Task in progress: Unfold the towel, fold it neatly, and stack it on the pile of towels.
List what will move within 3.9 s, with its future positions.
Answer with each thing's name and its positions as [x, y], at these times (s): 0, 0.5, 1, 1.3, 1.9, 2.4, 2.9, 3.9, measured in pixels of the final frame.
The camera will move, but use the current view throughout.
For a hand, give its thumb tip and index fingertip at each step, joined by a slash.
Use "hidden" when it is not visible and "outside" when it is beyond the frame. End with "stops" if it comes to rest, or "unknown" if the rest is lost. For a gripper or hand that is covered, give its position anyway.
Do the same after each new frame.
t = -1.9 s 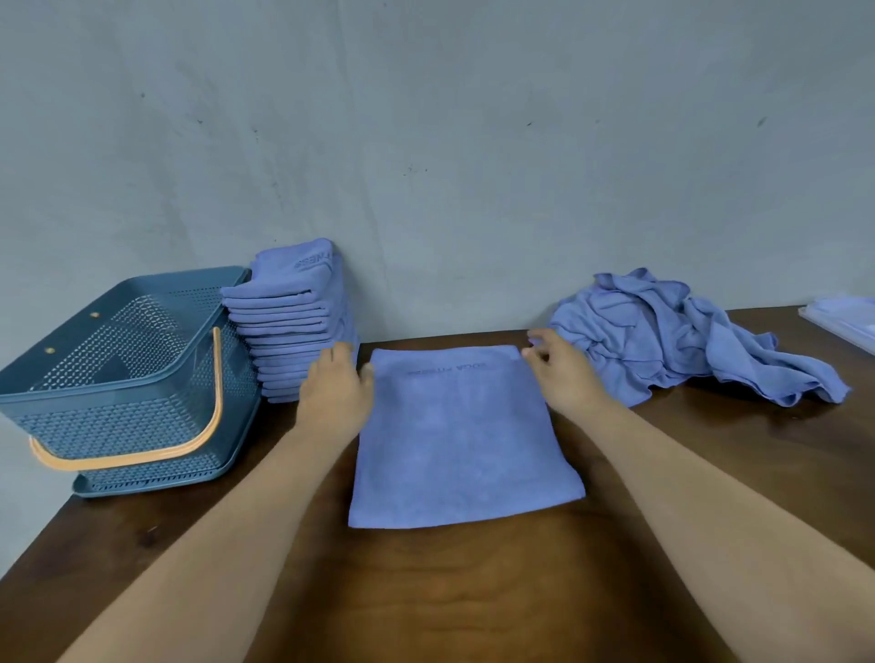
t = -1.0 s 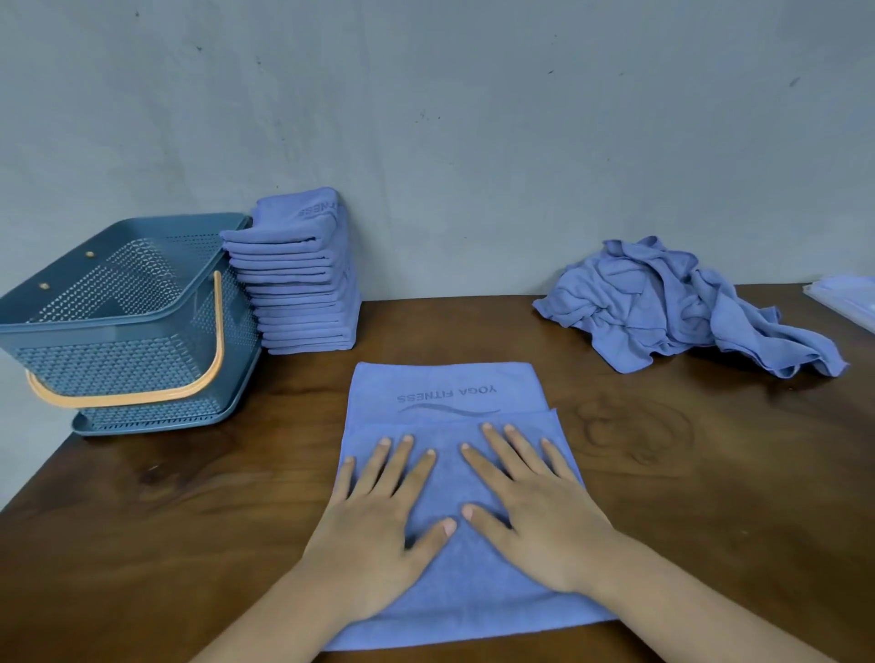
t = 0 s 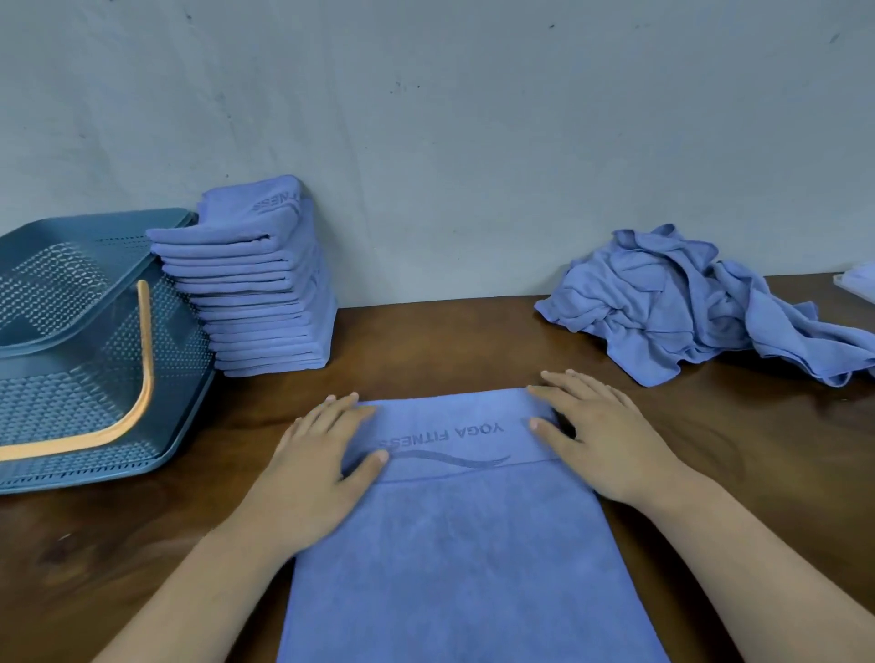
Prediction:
blue Yoga Fitness towel: [458, 526] [459, 531] [451, 520] [448, 516] [451, 512] [452, 508] [451, 517] [459, 531]
left hand: [386, 449]/[379, 408] [340, 504]/[330, 495] [347, 421]/[340, 393] [334, 431]/[334, 423] [345, 439]/[359, 422] [347, 430]/[353, 397] [324, 428]/[340, 415] [436, 460]/[425, 400]
right hand: [535, 417]/[528, 384] [567, 473]/[568, 463] [537, 417]/[528, 399] [533, 433]/[519, 423] [547, 426]/[522, 389] [540, 428]/[528, 396] [493, 459]/[479, 403] [490, 469]/[488, 400]

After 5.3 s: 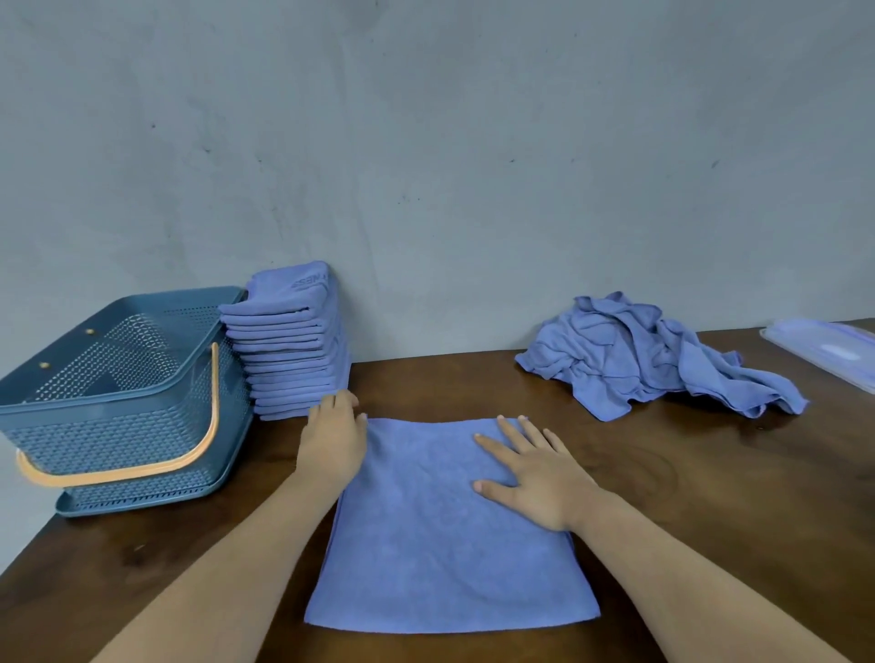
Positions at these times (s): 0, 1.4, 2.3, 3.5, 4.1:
left hand: [362, 416]/[358, 410] [428, 474]/[398, 425] [417, 579]/[387, 497] [471, 596]/[455, 529] [490, 648]/[476, 652]
right hand: [479, 481]/[479, 430] [439, 472]/[454, 425] [489, 541]/[508, 474] [504, 610]/[491, 545] [519, 646]/[501, 647]

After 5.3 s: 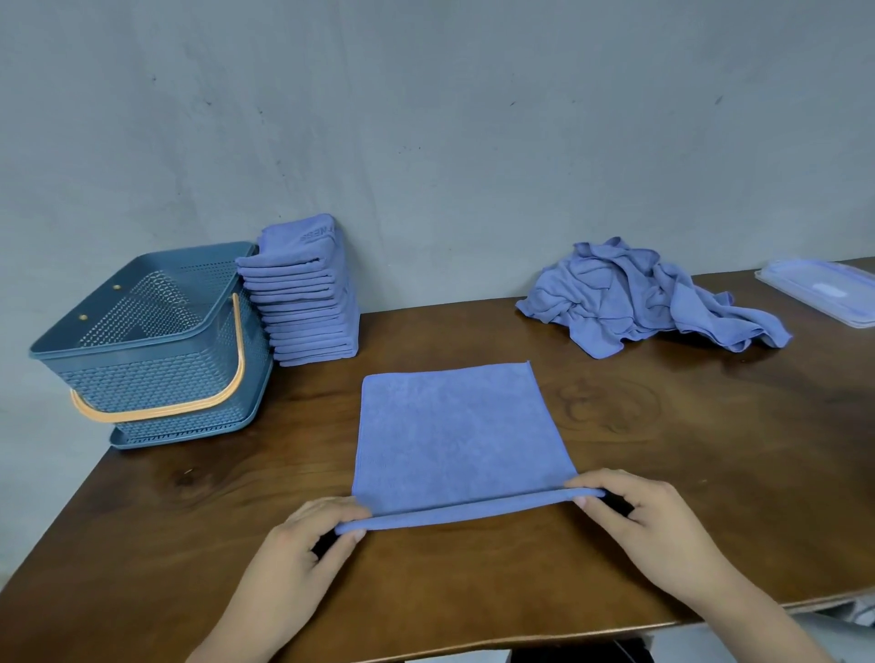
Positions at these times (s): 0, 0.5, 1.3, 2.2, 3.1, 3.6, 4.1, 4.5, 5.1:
blue Yoga Fitness towel: [461, 444] [454, 412] [452, 402] [451, 408] [459, 410] [462, 417] [464, 413] stops
left hand: [361, 536]/[376, 516] [358, 396]/[360, 399] [366, 390]/[381, 378] [369, 397]/[362, 367] [434, 428]/[423, 373] [457, 423]/[457, 382] [455, 423]/[456, 384] [461, 429]/[458, 381] [461, 427]/[458, 380]
right hand: [580, 502]/[566, 492] [552, 384]/[537, 380] [528, 375]/[512, 363] [509, 379]/[514, 346] [508, 426]/[497, 367] [507, 389]/[515, 387] [525, 382]/[520, 365] [506, 415]/[493, 366] [513, 406]/[503, 367]

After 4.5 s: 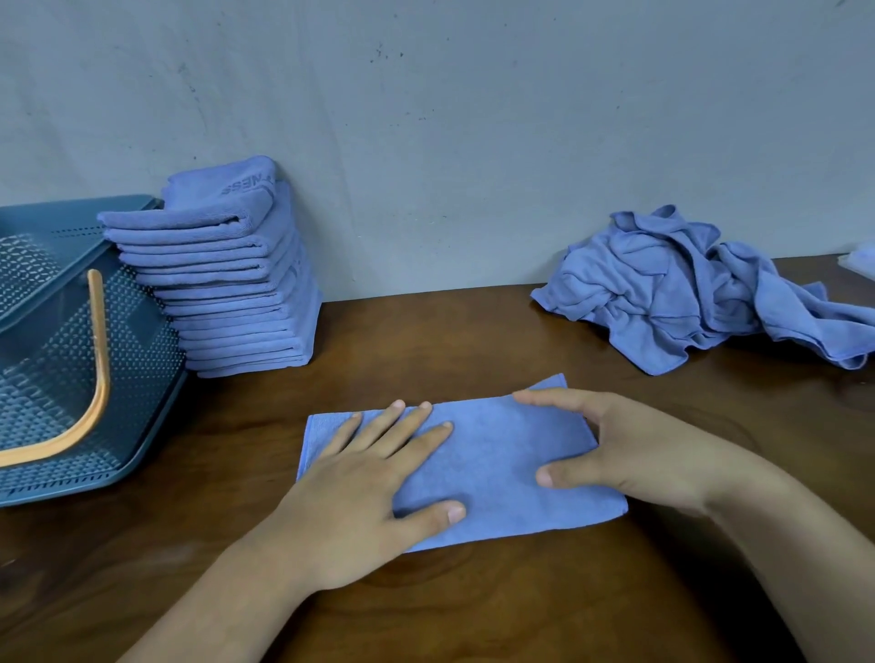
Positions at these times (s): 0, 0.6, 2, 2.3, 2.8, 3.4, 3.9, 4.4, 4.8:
blue Yoga Fitness towel: [472, 468] [472, 468] [348, 509] [331, 493] [317, 513] [345, 496] [352, 496] [339, 500] [349, 499]
left hand: [462, 506]/[457, 416] [461, 502]/[457, 414] [345, 530]/[319, 399] [343, 525]/[306, 392] [335, 525]/[309, 394] [320, 493]/[337, 414] [321, 478]/[337, 412] [349, 516]/[347, 422] [304, 448]/[303, 428]
right hand: [537, 482]/[513, 395] [548, 467]/[529, 398] [376, 455]/[357, 395] [360, 481]/[347, 396] [306, 470]/[310, 388] [450, 527]/[391, 487] [406, 527]/[425, 529] [373, 522]/[362, 424] [370, 510]/[373, 412]

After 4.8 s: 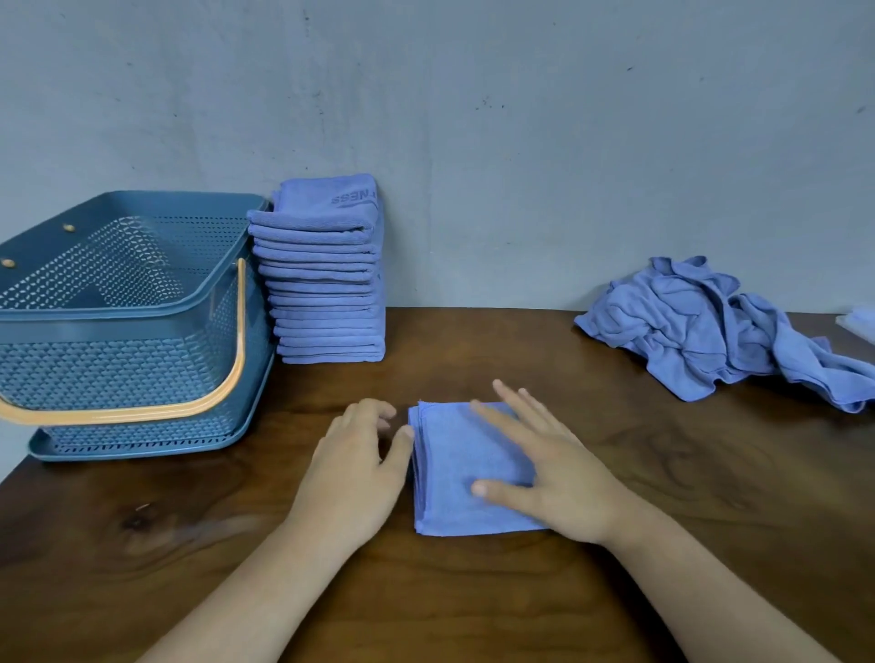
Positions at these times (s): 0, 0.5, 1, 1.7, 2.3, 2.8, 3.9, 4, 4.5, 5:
blue Yoga Fitness towel: [476, 468] [486, 462] [479, 456] [412, 411] [299, 120] [324, 191] [306, 188] stops
blue towel: hidden hidden hidden hidden hidden hidden hidden hidden [721, 293] [739, 310]
left hand: [409, 427]/[403, 411] [437, 443]/[419, 449] [446, 415]/[454, 400] [334, 367]/[356, 357] [286, 350]/[307, 336] [304, 356]/[314, 343] [417, 433]/[420, 414] [439, 439]/[443, 421] [648, 362]/[651, 350] [722, 300]/[717, 299]
right hand: [474, 483]/[470, 403] [514, 415]/[526, 424] [501, 415]/[509, 386] [441, 347]/[432, 336] [319, 67]/[317, 73] [367, 183]/[371, 169] [564, 402]/[549, 376] [593, 406]/[582, 378] [698, 385]/[702, 358] [760, 377]/[770, 355]

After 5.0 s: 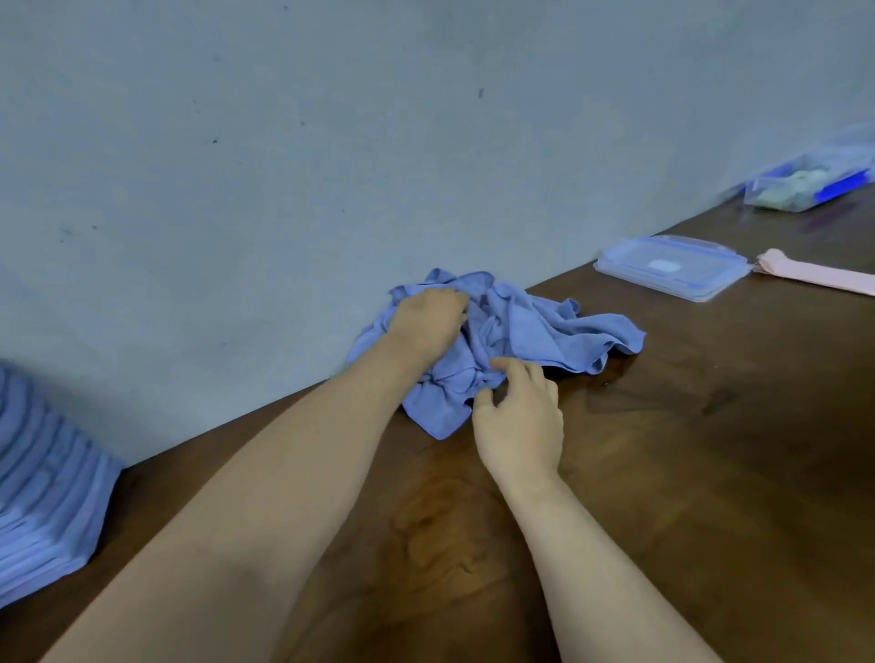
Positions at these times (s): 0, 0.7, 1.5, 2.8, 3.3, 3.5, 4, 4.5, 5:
blue towel: [472, 314] [328, 442] [243, 615] outside [298, 658] outside [282, 637] [269, 629] [235, 654]
left hand: [454, 311]/[455, 310] [159, 556]/[158, 568] [195, 621]/outside [170, 603]/[172, 576] [99, 589]/[81, 566] [112, 595]/[111, 570] [204, 592]/[179, 541] [148, 580]/[140, 547] [185, 592]/[195, 547]
right hand: [487, 389]/[490, 361] [396, 459]/[386, 402] [329, 525]/[297, 531] [290, 487]/[257, 456] [274, 461]/[288, 439] [302, 436]/[302, 406] [310, 433]/[314, 427] [301, 460]/[305, 446] [331, 533]/[346, 537]

